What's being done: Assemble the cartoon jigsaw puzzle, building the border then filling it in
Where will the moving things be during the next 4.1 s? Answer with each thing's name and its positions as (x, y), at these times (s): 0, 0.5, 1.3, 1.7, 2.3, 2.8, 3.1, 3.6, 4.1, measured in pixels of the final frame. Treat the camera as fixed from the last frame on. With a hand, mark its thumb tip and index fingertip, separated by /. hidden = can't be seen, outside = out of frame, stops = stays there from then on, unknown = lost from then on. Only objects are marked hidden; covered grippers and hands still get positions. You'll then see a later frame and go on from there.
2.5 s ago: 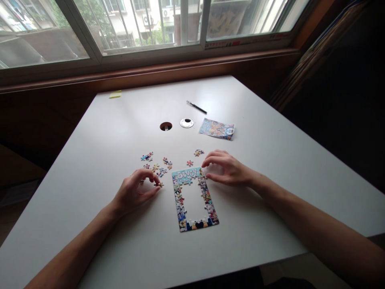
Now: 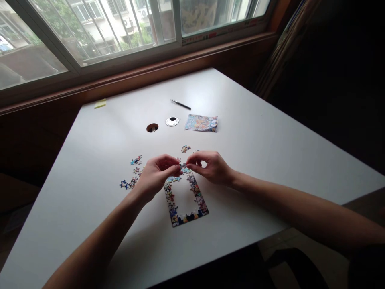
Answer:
light blue puzzle piece: (183, 167) (179, 176) (181, 176) (181, 176) (181, 176) (180, 176) stops
left hand: (182, 165)/(180, 165) (169, 184)/(177, 179) (173, 185)/(178, 181) (173, 185)/(178, 181) (172, 185)/(178, 180) (173, 184)/(178, 180) (159, 180)/(161, 180) (119, 172)/(123, 173) (125, 174)/(129, 173)
right hand: (187, 166)/(186, 166) (188, 172)/(188, 173) (187, 173)/(187, 174) (187, 172)/(186, 173) (188, 175)/(184, 177) (187, 171)/(186, 174) (194, 156)/(192, 157) (196, 153)/(192, 154) (196, 153)/(192, 152)

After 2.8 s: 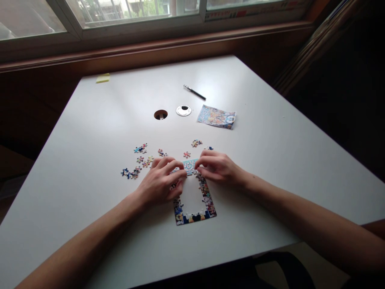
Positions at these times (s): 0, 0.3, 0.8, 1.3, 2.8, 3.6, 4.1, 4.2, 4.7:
yellow puzzle piece: (150, 160) (150, 160) (150, 160) (150, 160) (139, 161) (142, 161) (142, 163) (144, 169) (169, 179)
left hand: (181, 180)/(187, 176) (169, 176)/(172, 177) (123, 160)/(128, 161) (129, 162)/(134, 162) (140, 159)/(141, 152) (145, 170)/(138, 161) (146, 171)/(137, 165) (148, 174)/(140, 170) (165, 184)/(169, 177)
right hand: (199, 169)/(197, 171) (208, 153)/(206, 154) (209, 150)/(204, 150) (209, 149)/(204, 148) (211, 150)/(208, 148) (210, 150)/(208, 148) (210, 150)/(208, 148) (210, 150)/(208, 148) (205, 157)/(204, 155)

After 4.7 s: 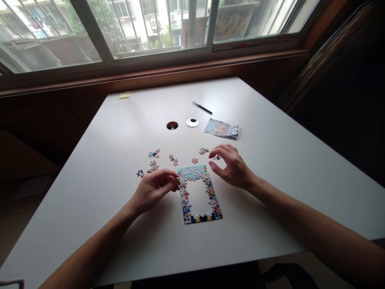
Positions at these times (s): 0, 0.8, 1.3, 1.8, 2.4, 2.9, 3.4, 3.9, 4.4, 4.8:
yellow puzzle piece: (179, 180) (191, 196) (195, 180) (188, 184) stops
left hand: (176, 183)/(180, 178) (190, 196)/(186, 191) (176, 186)/(179, 186) (180, 192)/(186, 188) (180, 193)/(187, 187) (181, 195)/(190, 187) (181, 196)/(190, 186) (182, 197)/(190, 185) (175, 187)/(179, 180) (155, 170)/(161, 168)
right hand: (211, 162)/(210, 161) (196, 200)/(193, 195) (199, 182)/(198, 179) (193, 183)/(192, 182) (193, 183)/(192, 183) (192, 183)/(191, 183) (197, 178)/(190, 181) (199, 178)/(190, 184) (212, 165)/(207, 167) (221, 161)/(216, 161)

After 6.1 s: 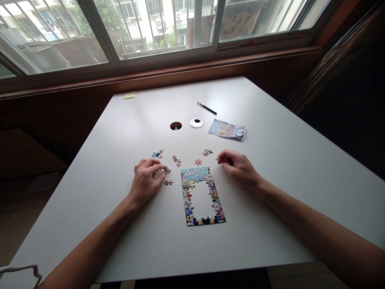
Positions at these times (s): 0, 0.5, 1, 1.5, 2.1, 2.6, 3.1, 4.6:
red and yellow puzzle piece: (168, 182) (170, 181) (170, 182) (174, 177) (170, 178) (173, 176) (170, 178) (171, 183)
left hand: (163, 171)/(167, 170) (167, 182)/(170, 182) (167, 183)/(171, 183) (173, 181)/(176, 172) (172, 179)/(172, 173) (173, 179)/(172, 167) (173, 183)/(167, 174) (167, 178)/(166, 180)

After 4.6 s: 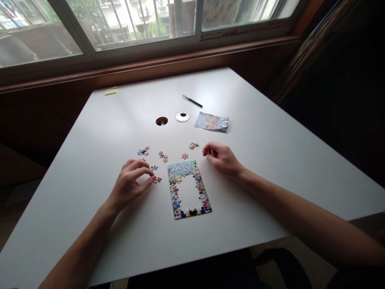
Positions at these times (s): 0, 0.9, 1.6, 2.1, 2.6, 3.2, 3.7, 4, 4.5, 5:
left hand: (153, 175)/(153, 177) (136, 170)/(139, 170) (143, 173)/(149, 173) (139, 177)/(148, 178) (150, 181)/(154, 177) (156, 185)/(156, 183) (154, 184)/(158, 184) (152, 184)/(155, 185) (151, 185)/(154, 185) (148, 183)/(153, 180)
right hand: (211, 157)/(205, 157) (213, 155)/(210, 154) (212, 155)/(209, 154) (212, 155)/(209, 154) (212, 155)/(209, 154) (212, 155)/(208, 155) (212, 155)/(208, 154) (209, 150)/(204, 149) (196, 150)/(193, 149) (205, 146)/(201, 143)

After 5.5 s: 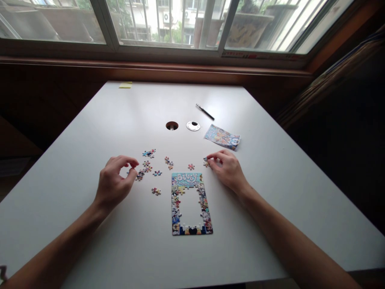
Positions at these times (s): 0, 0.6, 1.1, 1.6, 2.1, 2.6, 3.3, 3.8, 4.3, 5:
dark multicolored puzzle piece: (140, 176) (140, 176) (141, 175) (147, 182) stops
left hand: (134, 167)/(138, 166) (134, 165)/(139, 164) (143, 175)/(143, 174) (147, 179)/(149, 181) (124, 155)/(125, 155) (135, 178)/(134, 180) (149, 168)/(155, 157) (143, 165)/(153, 164) (131, 160)/(138, 160) (137, 167)/(143, 168)
right hand: (210, 159)/(208, 158) (218, 158)/(219, 155) (221, 158)/(221, 157) (221, 159)/(220, 158) (221, 159)/(220, 158) (220, 158)/(220, 158) (220, 158)/(219, 157) (220, 159)/(219, 158) (220, 159)/(219, 158) (222, 162)/(218, 159)

